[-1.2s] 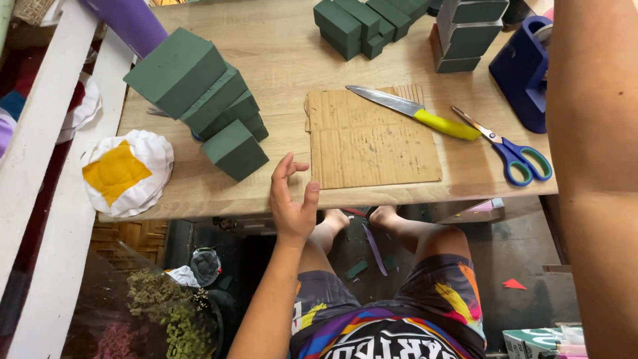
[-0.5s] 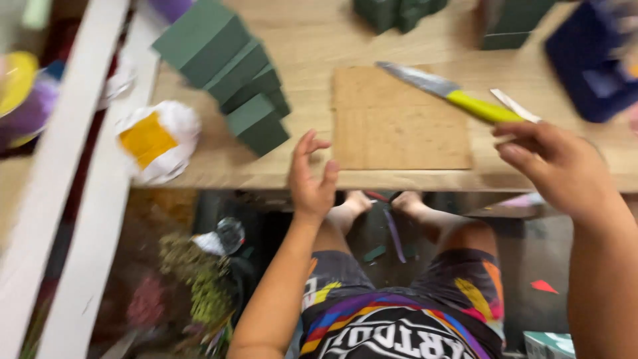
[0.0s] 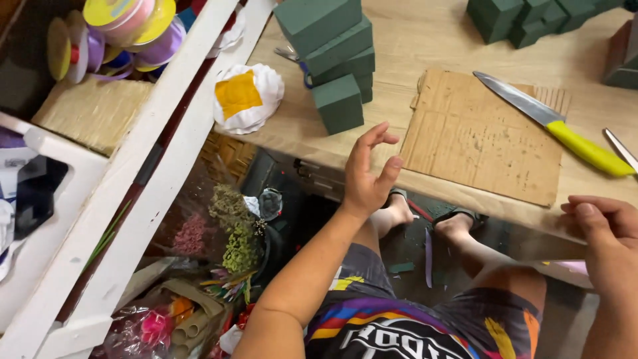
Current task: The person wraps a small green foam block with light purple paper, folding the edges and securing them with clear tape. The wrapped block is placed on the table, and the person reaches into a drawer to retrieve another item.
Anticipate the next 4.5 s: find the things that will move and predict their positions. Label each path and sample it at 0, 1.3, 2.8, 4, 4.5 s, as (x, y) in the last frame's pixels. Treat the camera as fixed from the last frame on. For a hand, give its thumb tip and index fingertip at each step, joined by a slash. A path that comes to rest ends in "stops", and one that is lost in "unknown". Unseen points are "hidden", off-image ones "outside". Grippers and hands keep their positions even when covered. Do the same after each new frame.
left hand: (397, 158)/(386, 126) (411, 160)/(407, 140) (416, 157)/(408, 138) (408, 189)/(425, 175) (453, 252)/(503, 227)
right hand: (585, 206)/(578, 202) outside outside outside (528, 264)/(513, 271)

